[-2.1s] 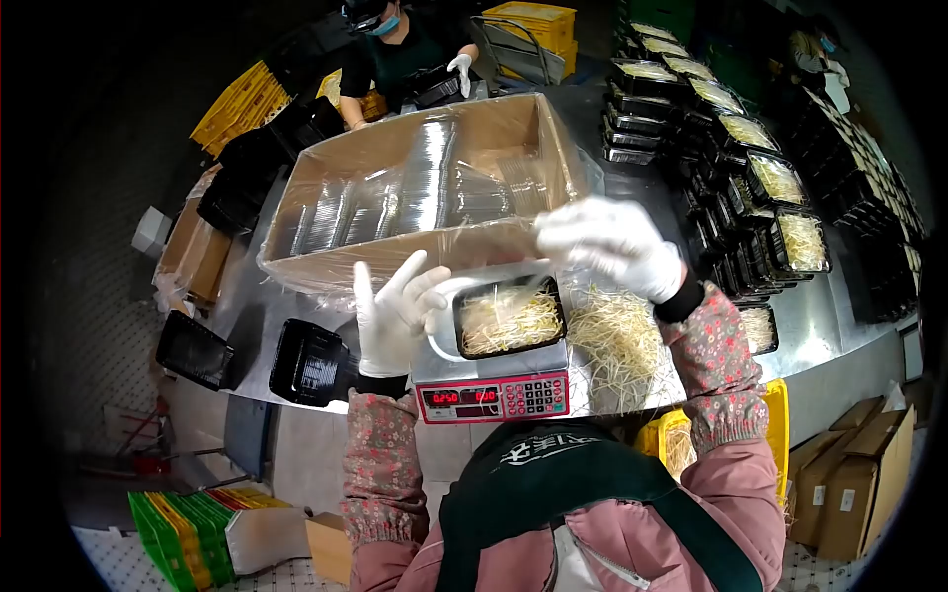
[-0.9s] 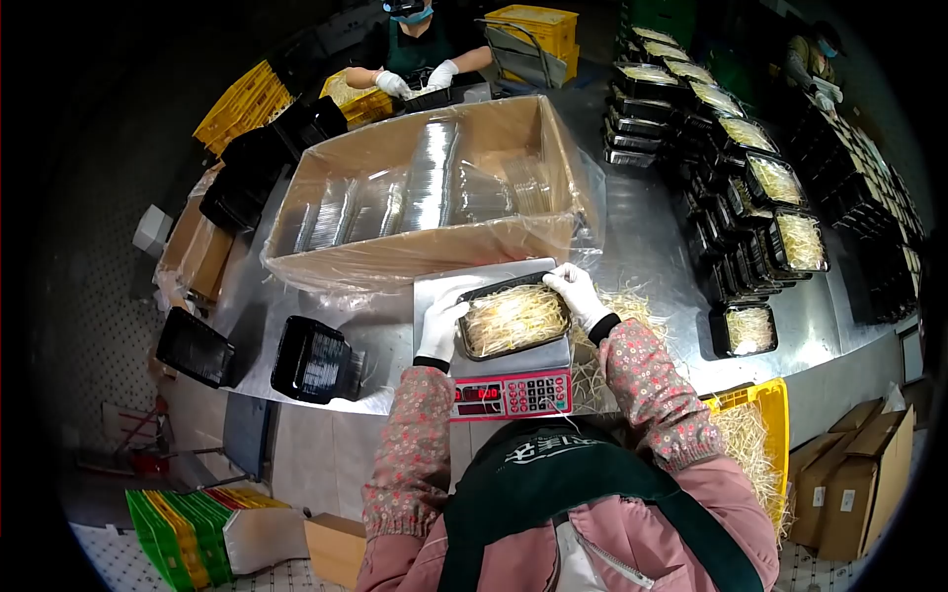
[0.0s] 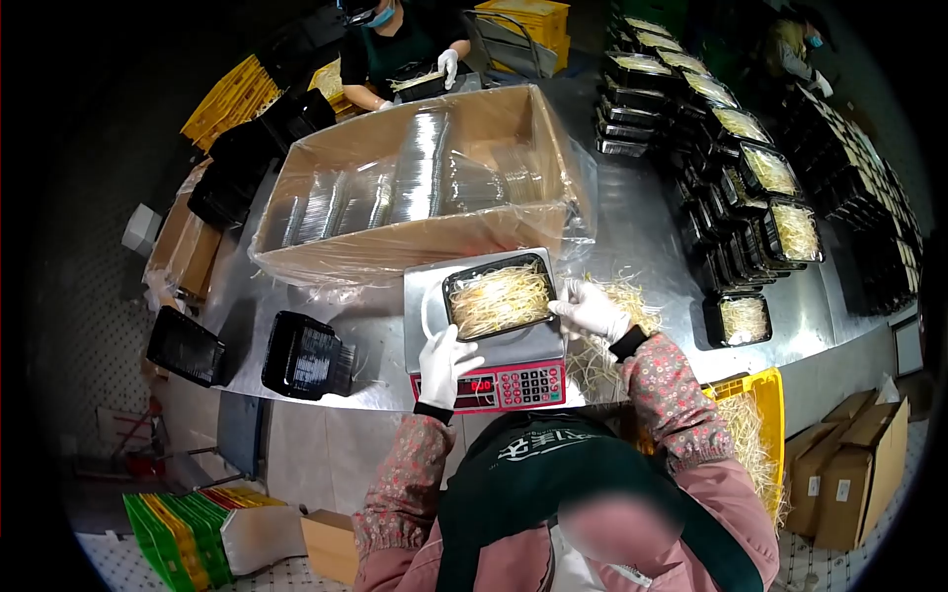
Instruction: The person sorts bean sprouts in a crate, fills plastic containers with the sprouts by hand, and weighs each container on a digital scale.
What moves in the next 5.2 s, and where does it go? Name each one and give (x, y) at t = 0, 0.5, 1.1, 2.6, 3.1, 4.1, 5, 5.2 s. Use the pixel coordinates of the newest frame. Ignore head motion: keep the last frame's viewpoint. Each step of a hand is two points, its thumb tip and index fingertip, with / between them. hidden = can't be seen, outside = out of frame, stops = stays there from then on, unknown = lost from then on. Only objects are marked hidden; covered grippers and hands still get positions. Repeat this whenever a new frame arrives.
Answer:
black plastic tray of bean sprouts: (501, 297) (493, 302) (691, 321) (760, 310) stops
clear plastic lid: (501, 296) (493, 299) (693, 319) (762, 310) stops
black plastic tray: (299, 355) (299, 355) (299, 355) (287, 356) (247, 310) (638, 300) stops
left hand: (451, 329)/(456, 335) (494, 321)/(514, 334) (469, 285)/(441, 261) (299, 360)/(294, 374) (245, 324)/(253, 337) (611, 315)/(621, 310) (731, 461)/(728, 448) (718, 439)/(721, 424)
right hand: (550, 308)/(562, 308) (473, 278)/(477, 259) (712, 334)/(715, 329) (586, 302)/(591, 276) (403, 385)/(389, 354) (537, 419)/(537, 400) (720, 471)/(730, 458) (736, 470)/(747, 458)

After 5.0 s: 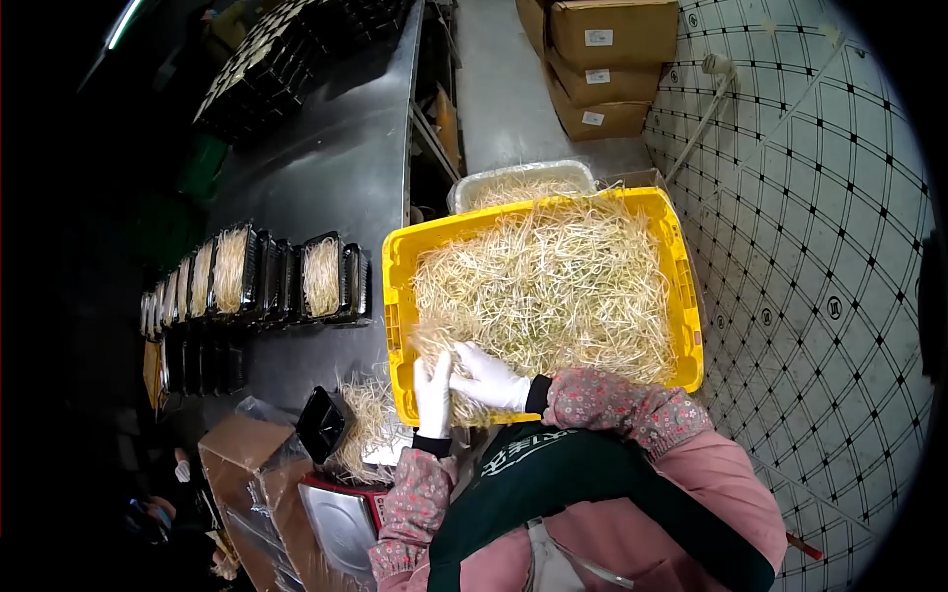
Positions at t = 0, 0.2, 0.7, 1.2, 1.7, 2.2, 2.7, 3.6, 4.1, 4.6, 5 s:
handful of bean sprouts: hidden hidden hidden hidden hidden hidden hidden (500, 299) (469, 273) (451, 303) (460, 334)
left hand: (443, 355)/(439, 344) (441, 342)/(431, 331) (458, 358)/(427, 339) (453, 356)/(432, 340) (471, 339)/(462, 340) (456, 339)/(458, 331) (448, 343)/(466, 331) (488, 324)/(476, 303) (455, 342)/(467, 316) (447, 344)/(448, 339) (452, 354)/(458, 347)
right hand: (447, 379)/(451, 339) (462, 337)/(468, 295) (449, 342)/(447, 313) (559, 252)/(582, 222) (474, 338)/(486, 308) (535, 303)/(554, 276) (475, 280)/(482, 268) (538, 296)/(525, 273) (499, 297)/(505, 256) (458, 331)/(473, 263) (482, 364)/(456, 304)

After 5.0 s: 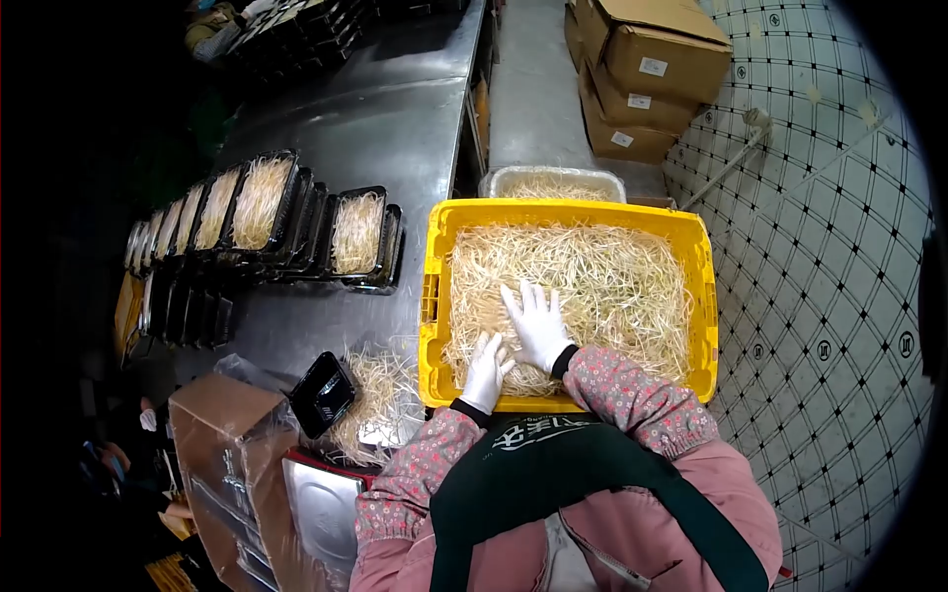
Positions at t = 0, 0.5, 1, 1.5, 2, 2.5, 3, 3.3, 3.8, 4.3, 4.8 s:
black plastic tray: (321, 394) (322, 391) (322, 388) (301, 442) (307, 548) stops
handful of bean sprouts: (504, 317) (506, 289) (521, 297) (339, 419) (314, 538) (311, 531) (307, 534) (307, 541) stops
left hand: (490, 336)/(490, 331) (289, 414)/(268, 429) (308, 418)/(310, 419) (320, 450)/(276, 441) (310, 546)/(283, 559) (315, 538)/(293, 532) (319, 537)/(296, 531) (296, 582)/(281, 577) (318, 534)/(298, 530) (316, 541)/(296, 537) (324, 527)/(301, 521)
right hand: (518, 351)/(508, 285) (532, 314)/(526, 252) (551, 320)/(538, 252) (366, 406)/(343, 391) (325, 533)/(300, 533) (322, 515)/(287, 505) (283, 492)/(281, 486) (280, 428)/(282, 423) (317, 540)/(293, 532) (300, 534)/(283, 530) (326, 538)/(300, 516)

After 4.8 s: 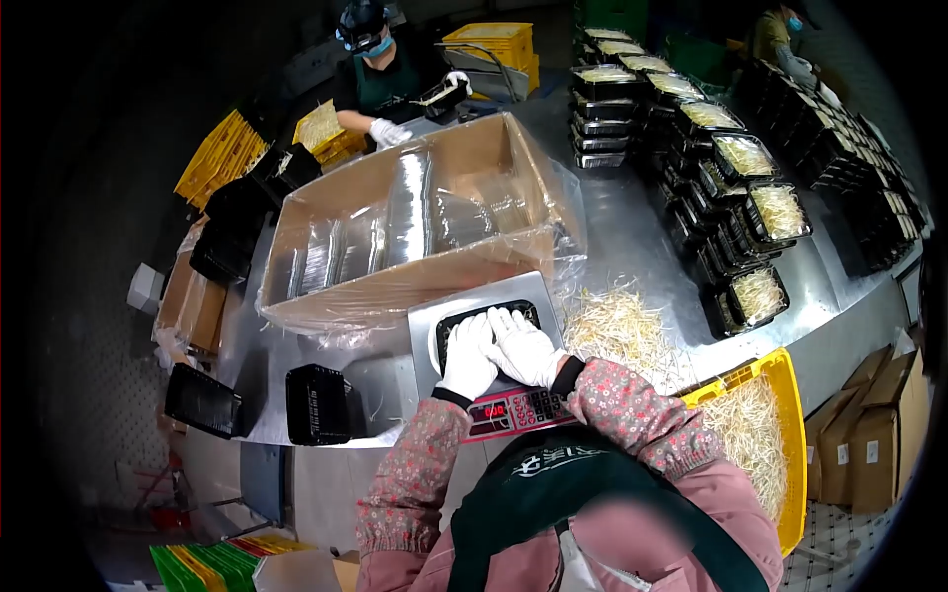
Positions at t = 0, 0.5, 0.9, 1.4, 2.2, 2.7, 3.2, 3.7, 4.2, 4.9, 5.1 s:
black plastic tray: (489, 339) (489, 339) (489, 339) (489, 339) (489, 339) (489, 339) (488, 345) (486, 342) (482, 331) (490, 335) (546, 333)
clear plastic lid: hidden (501, 204) (504, 205) (500, 210) (476, 317) (488, 336) (488, 342) (487, 340) (483, 329) (490, 333) (546, 330)
handful of bean sprouts: (494, 343) (493, 341) (493, 341) (493, 341) (493, 341) (493, 341) (487, 345) (485, 342) (482, 331) (490, 335) (545, 332)
left hand: (499, 347)/(495, 317) (502, 344)/(499, 324) (495, 345)/(499, 319) (455, 323)/(457, 309) (442, 363)/(409, 319) (436, 322)/(428, 316) (439, 333)/(444, 330) (451, 379)/(449, 378) (444, 366)/(451, 372) (482, 357)/(498, 372) (482, 357)/(474, 351)
right hand: (487, 352)/(494, 313) (515, 201)/(528, 193) (520, 194)/(528, 195) (516, 192)/(517, 195) (526, 306)/(508, 273) (516, 305)/(514, 296) (503, 306)/(516, 308) (535, 354)/(546, 348) (532, 333)/(547, 343) (497, 308)/(504, 306) (582, 319)/(579, 317)

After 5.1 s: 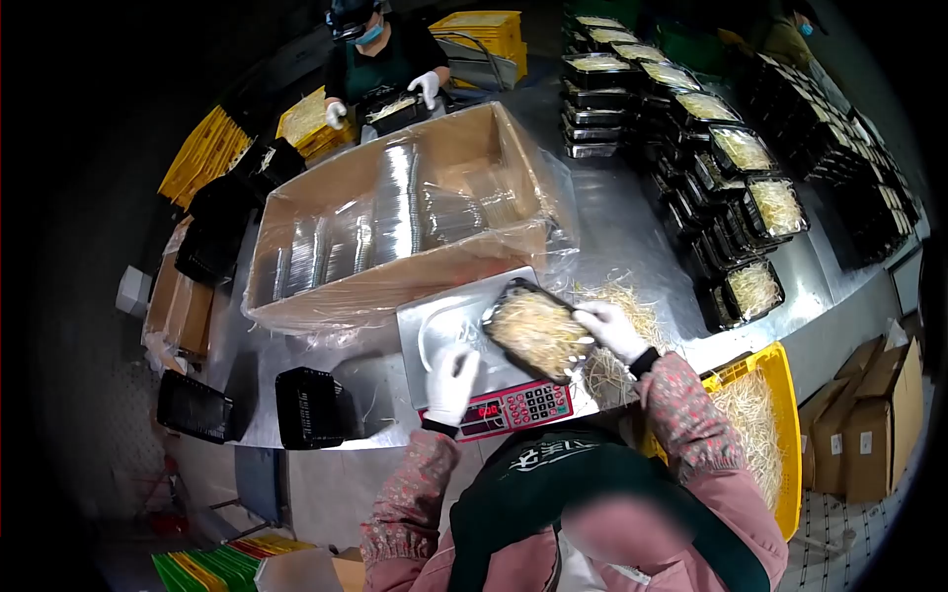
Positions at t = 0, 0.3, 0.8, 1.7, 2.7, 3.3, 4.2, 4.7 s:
black plastic tray: (539, 332) (656, 345) (771, 279) stops
clear plastic lid: (539, 329) (655, 343) (772, 278) stops
black plastic tray: (310, 408) (310, 408) (310, 408) (303, 410) (642, 302) stops
handful of bean sprouts: (539, 332) (657, 345) (772, 278) stops
left hand: (474, 357)/(466, 352) (485, 314)/(461, 283) (639, 363)/(645, 348) (312, 417)/(310, 436) (624, 331)/(638, 317) (717, 444)/(758, 402) (733, 432)/(745, 432) (738, 432)/(759, 415)
right hand: (577, 317)/(573, 314) (690, 346)/(687, 341) (772, 298)/(771, 301) (607, 314)/(600, 304) (651, 496)/(656, 482) (731, 469)/(771, 451) (730, 459)/(739, 445) (749, 434)/(766, 425)

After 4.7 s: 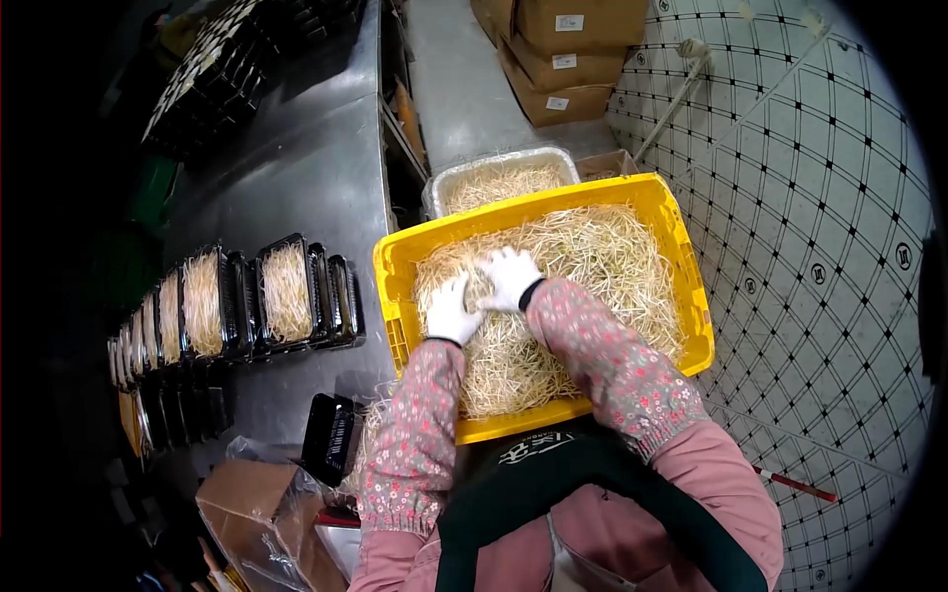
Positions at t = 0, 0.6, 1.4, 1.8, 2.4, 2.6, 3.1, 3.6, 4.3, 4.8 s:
handful of bean sprouts: hidden hidden (531, 345) (539, 368) (514, 377) (513, 370) (496, 356) (517, 361) (513, 314) (516, 333)
left hand: (482, 310)/(465, 275) (472, 304)/(446, 280) (494, 383)/(486, 349) (483, 398)/(460, 352) (488, 367)/(468, 354) (491, 364)/(481, 345) (508, 382)/(501, 358) (505, 392)/(504, 326) (463, 377)/(474, 353) (497, 370)/(500, 296)
right hand: (482, 307)/(480, 264) (475, 290)/(480, 255) (575, 343)/(561, 305) (598, 368)/(596, 306) (544, 369)/(550, 327) (537, 362)/(532, 322) (510, 350)/(491, 328) (541, 399)/(511, 337) (555, 285)/(558, 259) (545, 369)/(517, 291)

